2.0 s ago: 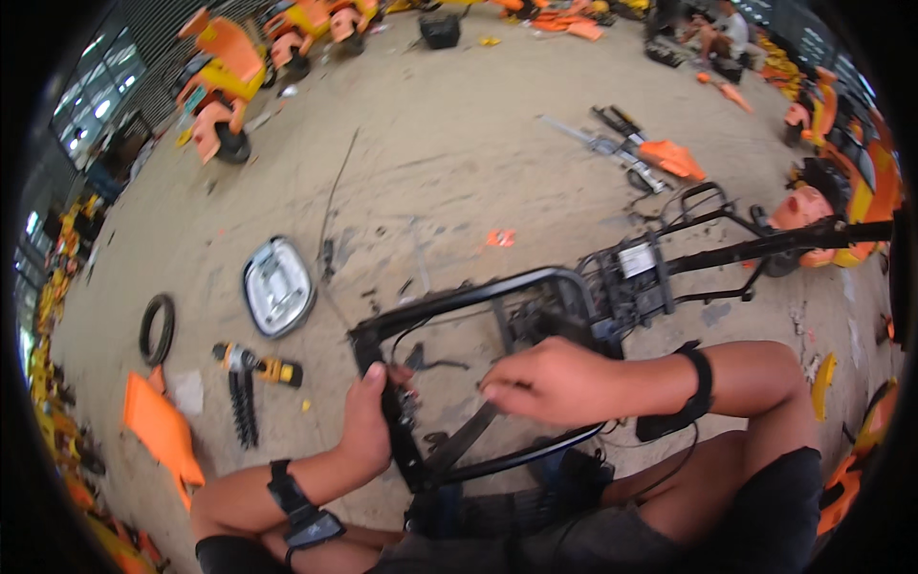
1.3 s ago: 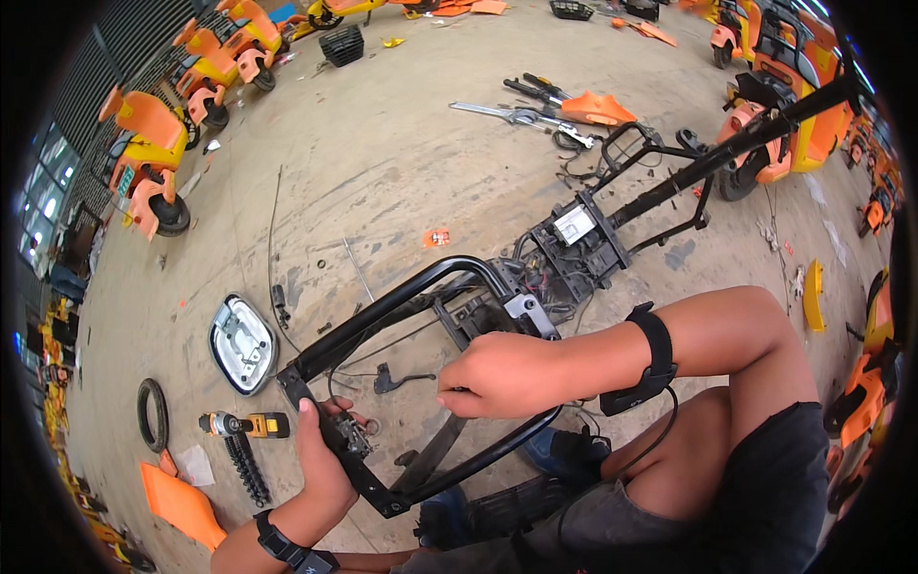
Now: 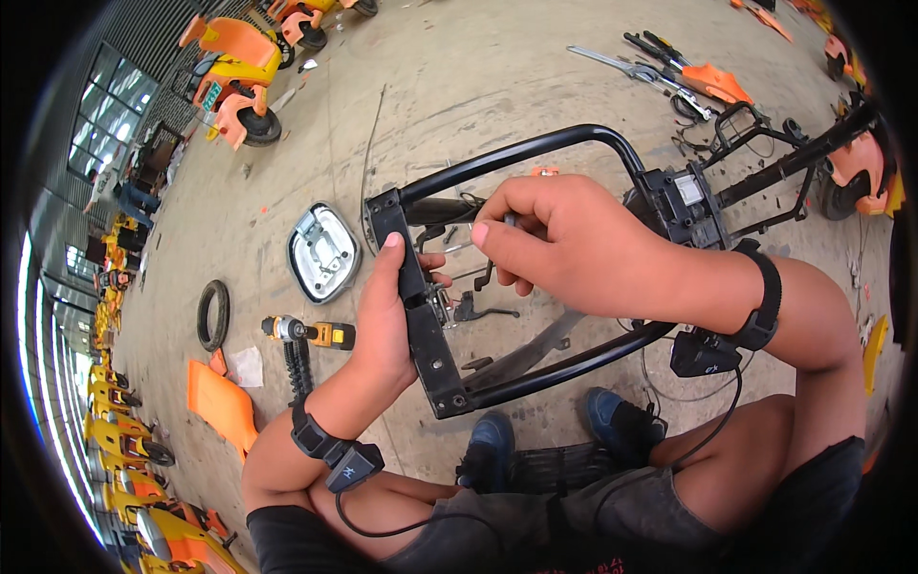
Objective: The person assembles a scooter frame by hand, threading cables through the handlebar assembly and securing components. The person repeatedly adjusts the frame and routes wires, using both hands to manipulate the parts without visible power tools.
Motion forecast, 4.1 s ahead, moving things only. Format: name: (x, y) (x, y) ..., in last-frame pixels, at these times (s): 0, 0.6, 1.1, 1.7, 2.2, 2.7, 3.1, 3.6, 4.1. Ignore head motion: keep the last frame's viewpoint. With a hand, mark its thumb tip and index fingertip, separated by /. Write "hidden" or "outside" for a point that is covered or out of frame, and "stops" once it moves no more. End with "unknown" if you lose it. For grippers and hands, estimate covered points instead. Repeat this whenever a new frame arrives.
dark metal wrench: (495, 255) (495, 248) (472, 287) (406, 304) (435, 351) (465, 394) (454, 383) stops
left hand: (390, 236)/(429, 263) (390, 306)/(426, 322) (393, 309)/(427, 322) (378, 313)/(426, 300) (378, 317)/(415, 301) (385, 309)/(423, 327) stops
right hand: (482, 237)/(492, 248) (472, 264)/(484, 266) (448, 302)/(464, 300) (418, 342)/(424, 328) (404, 348)/(407, 337) (462, 449)/(463, 429) (480, 449)/(476, 419) (492, 442)/(482, 411) (486, 437)/(473, 412)

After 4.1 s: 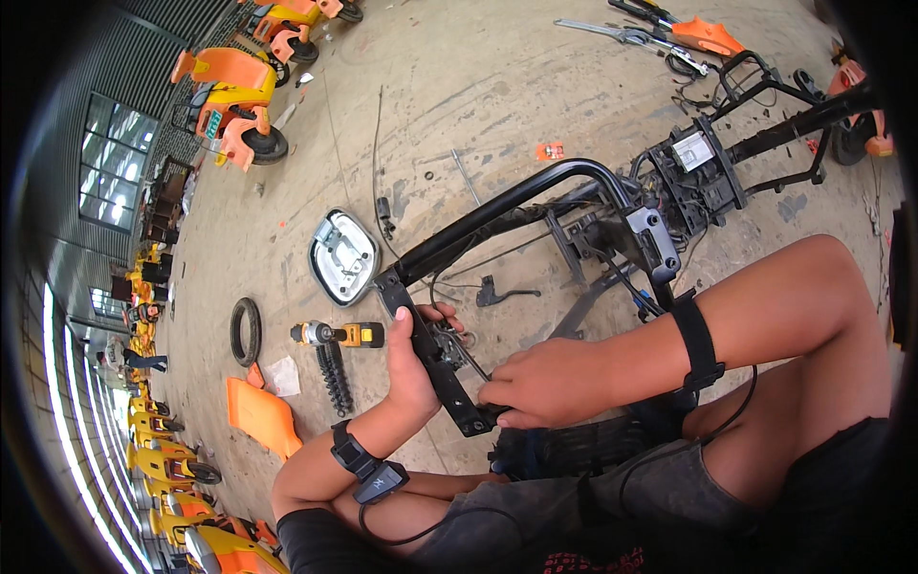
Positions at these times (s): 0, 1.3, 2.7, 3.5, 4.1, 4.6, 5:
dark metal wrench: (476, 367) (449, 289) (456, 388) (492, 352) (497, 341) (494, 330) (503, 335)
left hand: (398, 308)/(436, 318) (395, 305)/(451, 304) (401, 306)/(444, 319) (420, 283)/(460, 298) (422, 272)/(446, 285) (420, 275)/(445, 288) (417, 271)/(432, 274)
right hand: (508, 423)/(494, 399) (422, 307)/(433, 301) (452, 405)/(449, 379) (533, 411)/(496, 363) (532, 372)/(507, 354) (530, 365)/(514, 350) (528, 369)/(520, 355)

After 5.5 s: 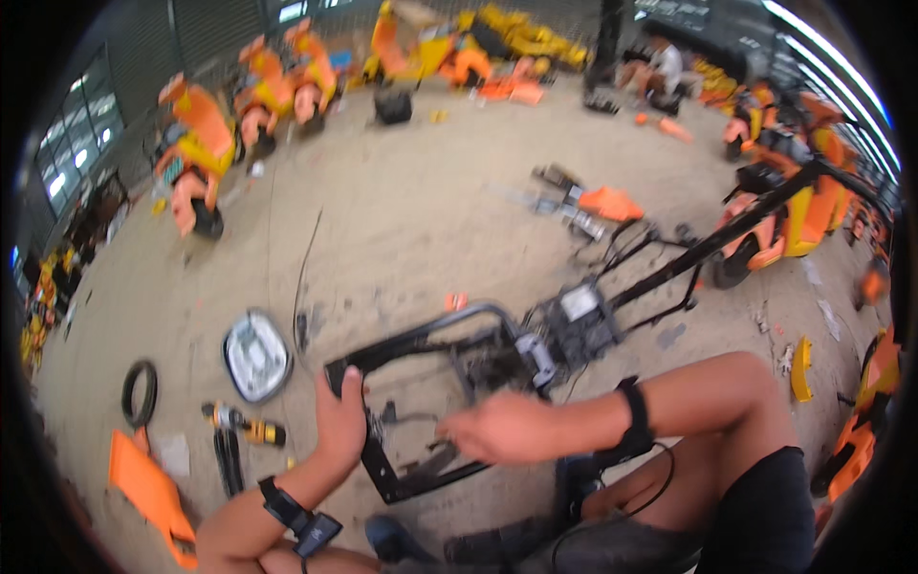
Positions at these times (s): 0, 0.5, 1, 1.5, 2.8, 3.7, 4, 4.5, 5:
dark metal wrench: (411, 421) (415, 401) (382, 395) hidden (391, 463) (401, 454) (405, 434) (377, 392) (360, 372)
left hand: (345, 370)/(342, 367) (333, 372)/(332, 370) (323, 377)/(342, 385) (315, 374)/(352, 383) (321, 372)/(352, 413) (319, 372)/(352, 412) (323, 374)/(351, 411) (323, 373)/(354, 403) (321, 372)/(356, 400)
right hand: (456, 440)/(441, 428) (426, 391)/(421, 402) (394, 382)/(392, 398) (348, 379)/(360, 392) (425, 516)/(397, 485) (427, 504)/(416, 484) (407, 451)/(416, 436) (383, 377)/(380, 388) (355, 370)/(354, 382)

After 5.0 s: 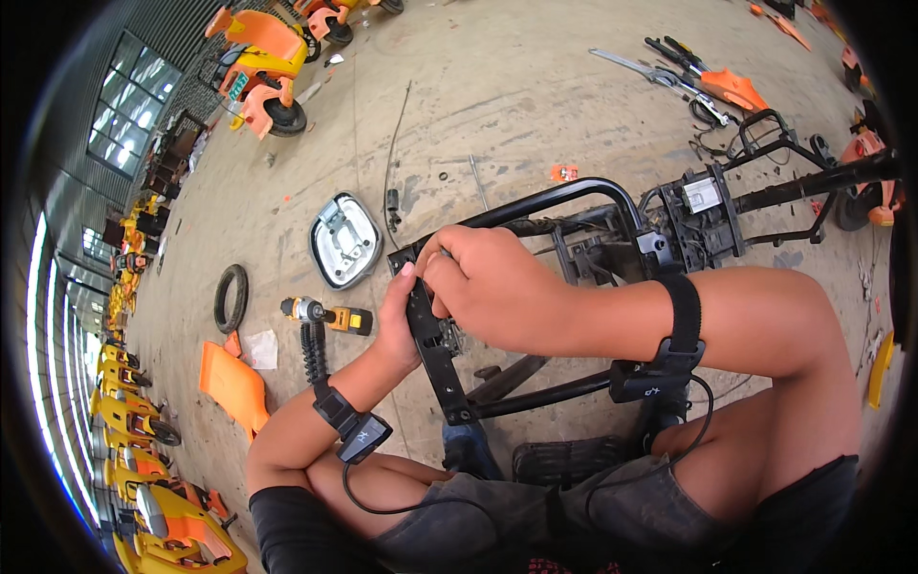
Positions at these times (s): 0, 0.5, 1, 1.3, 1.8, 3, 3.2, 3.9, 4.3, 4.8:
dark metal wrench: (442, 264) (443, 273) (452, 312) (457, 334) (465, 368) (481, 346) (488, 334) (482, 295) (426, 279) (431, 250)
left hand: (402, 260)/(443, 293) (403, 260)/(451, 283) (404, 259)/(449, 297) (405, 256)/(461, 279) (418, 254)/(457, 305) (414, 258)/(449, 306) (408, 258)/(448, 305) (398, 259)/(448, 296) (396, 260)/(447, 257) (402, 261)/(450, 279)
right hand: (434, 263)/(436, 276) (429, 276)/(437, 289) (411, 264)/(434, 293) (410, 288)/(434, 296) (488, 417)/(495, 383) (501, 406)/(511, 380) (504, 381)/(522, 364) (469, 313)/(464, 309) (414, 295)/(423, 275) (412, 254)/(430, 256)

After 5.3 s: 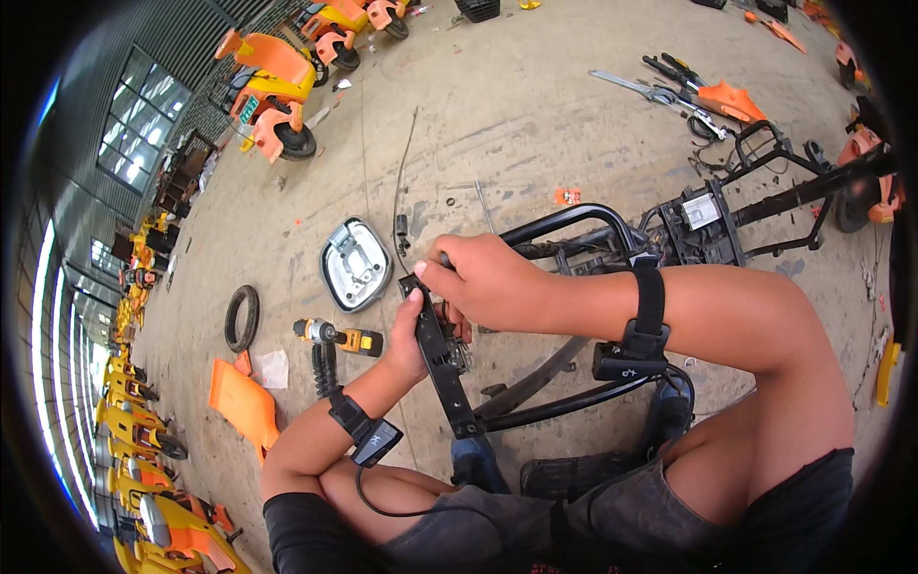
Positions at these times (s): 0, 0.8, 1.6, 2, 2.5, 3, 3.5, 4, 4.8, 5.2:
dark metal wrench: (443, 267) (436, 295) (479, 365) (507, 367) (509, 374) (505, 371) (475, 358) (477, 315) (448, 307) (434, 303)
left hand: (412, 286)/(451, 314) (400, 289)/(440, 289) (430, 266)/(461, 311) (455, 273)/(452, 261) (460, 286)/(441, 262) (444, 281)/(466, 287) (410, 300)/(460, 309) (409, 294)/(472, 320) (413, 298)/(472, 321) (425, 312)/(458, 303)
right hand: (421, 270)/(444, 286) (415, 322)/(437, 310) (503, 435)/(479, 387) (531, 418)/(511, 384) (535, 417)/(512, 395) (526, 420)/(515, 401) (496, 401)/(493, 397) (446, 326)/(451, 335) (432, 299)/(441, 311) (420, 322)/(439, 307)

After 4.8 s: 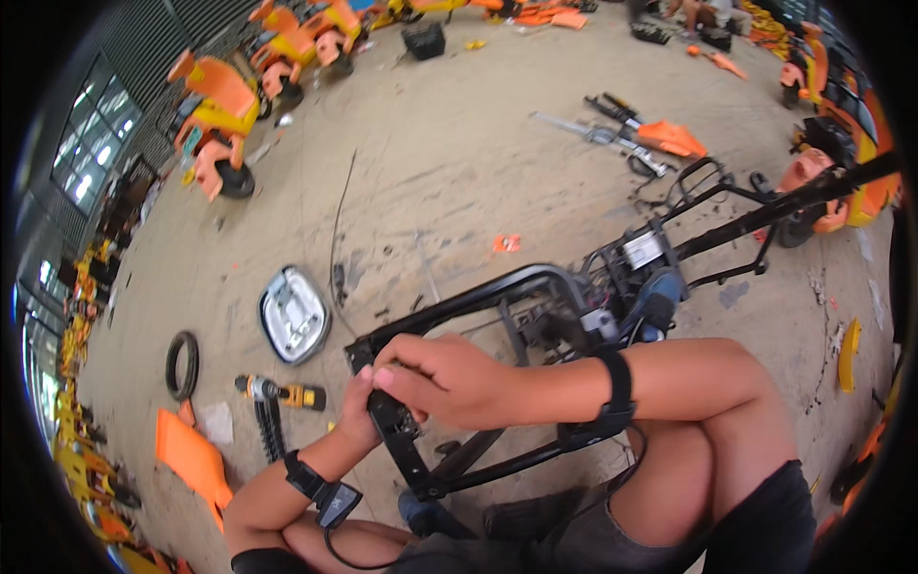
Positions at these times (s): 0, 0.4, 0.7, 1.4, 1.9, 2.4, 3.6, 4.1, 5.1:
dark metal wrench: (394, 381) (379, 377) (382, 408) (431, 450) (430, 444) (426, 446) (372, 302) (415, 416) (447, 435)
left hand: (354, 366)/(416, 384) (368, 381)/(401, 367) (357, 358)/(406, 379) (353, 363)/(394, 345) (347, 362)/(389, 359) (346, 365)/(378, 374) (341, 368)/(388, 387) (345, 362)/(391, 390) (363, 360)/(403, 393)
right hand: (378, 377)/(387, 385) (368, 400)/(384, 381) (377, 440)/(391, 411) (471, 509)/(478, 486) (465, 504)/(468, 475) (461, 500)/(466, 477) (347, 333)/(363, 343) (419, 498)/(432, 478) (493, 478)/(483, 465)

